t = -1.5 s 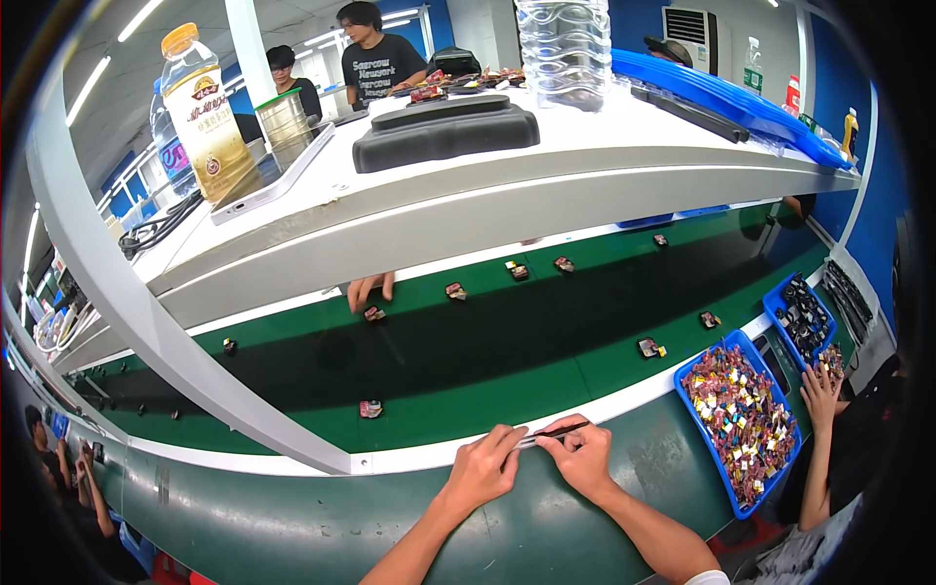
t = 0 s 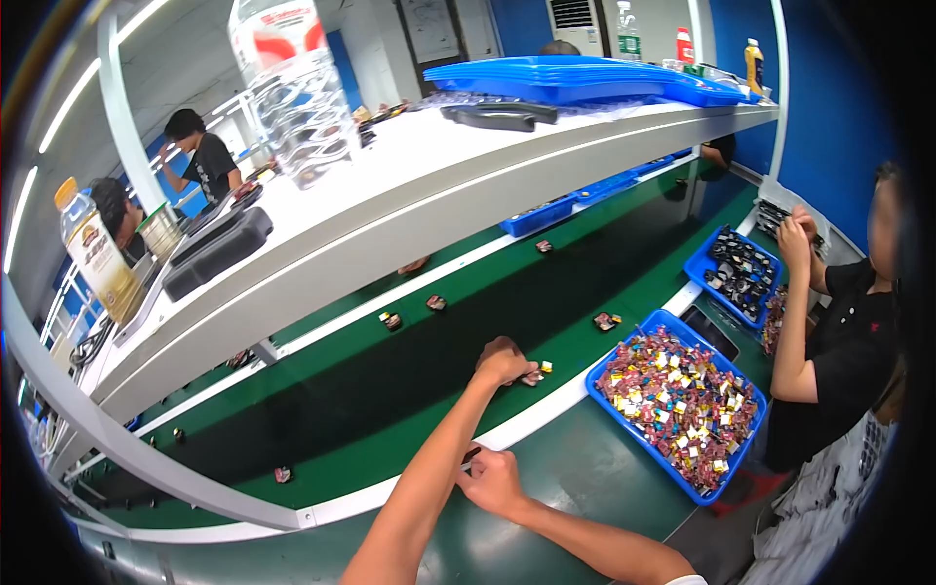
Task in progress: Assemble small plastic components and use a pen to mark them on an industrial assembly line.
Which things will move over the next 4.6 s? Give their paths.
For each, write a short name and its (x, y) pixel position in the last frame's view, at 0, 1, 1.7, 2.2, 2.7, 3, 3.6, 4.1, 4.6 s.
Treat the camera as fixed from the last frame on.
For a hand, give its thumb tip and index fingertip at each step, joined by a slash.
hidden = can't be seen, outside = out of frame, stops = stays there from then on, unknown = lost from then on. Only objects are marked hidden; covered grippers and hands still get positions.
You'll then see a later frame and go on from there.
small black plastic component with red board and yellow battery: (532, 376) (408, 476) (415, 482) (420, 486) (421, 487) (417, 484) stops
left hand: (533, 364)/(517, 368) (412, 464)/(418, 467) (425, 471)/(427, 469) (431, 475)/(432, 471) (432, 475)/(433, 471) (428, 473)/(433, 466) (425, 478)/(428, 463) (416, 472)/(428, 460) (416, 472)/(429, 463)

